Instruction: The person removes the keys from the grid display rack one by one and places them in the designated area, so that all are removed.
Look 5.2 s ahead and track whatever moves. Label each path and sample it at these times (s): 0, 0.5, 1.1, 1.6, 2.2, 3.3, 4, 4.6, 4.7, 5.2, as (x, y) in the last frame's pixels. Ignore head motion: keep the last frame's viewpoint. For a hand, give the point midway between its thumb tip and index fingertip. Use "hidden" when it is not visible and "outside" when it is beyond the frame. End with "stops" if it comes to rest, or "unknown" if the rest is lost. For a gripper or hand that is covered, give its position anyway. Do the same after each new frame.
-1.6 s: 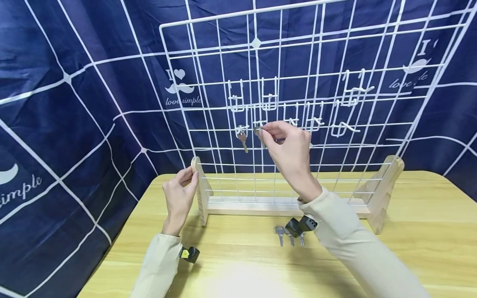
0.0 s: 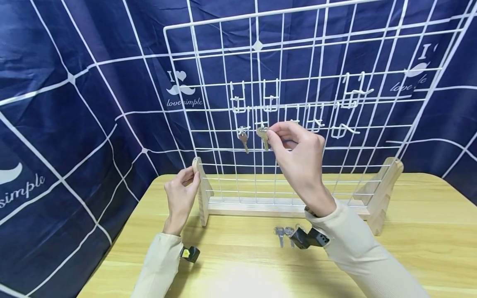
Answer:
brass-toned metal key on a small ring: (263, 137) (262, 147) (264, 160) (265, 196) (269, 209) (265, 225) (266, 230) stops
right hand: (277, 132) (276, 142) (277, 157) (274, 193) (276, 205) (279, 223) (279, 227) (279, 226) (279, 226) (276, 224)

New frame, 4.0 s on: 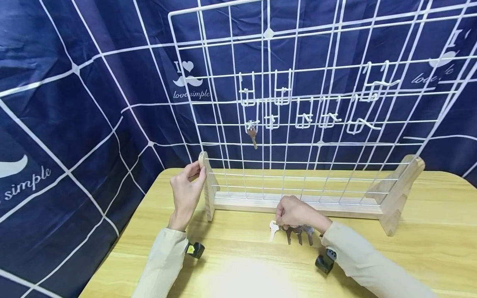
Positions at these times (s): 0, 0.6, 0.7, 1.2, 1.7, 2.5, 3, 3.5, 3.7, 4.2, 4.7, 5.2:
right hand: (287, 225) (287, 224) (287, 224) (284, 222) (280, 236) (282, 209) (280, 147) (265, 134) (262, 131) (261, 130) (262, 132) (263, 134)

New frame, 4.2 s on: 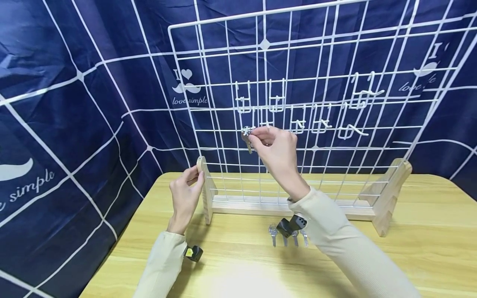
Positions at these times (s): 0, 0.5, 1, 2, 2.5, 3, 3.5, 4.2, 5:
bronze-toned metal key on a small ring: (247, 140) (246, 139) (245, 140) (246, 152) (251, 180) (253, 192) (257, 203) (260, 215) (265, 230)
right hand: (257, 135) (258, 137) (258, 139) (260, 152) (264, 179) (266, 193) (268, 203) (272, 215) (274, 224)

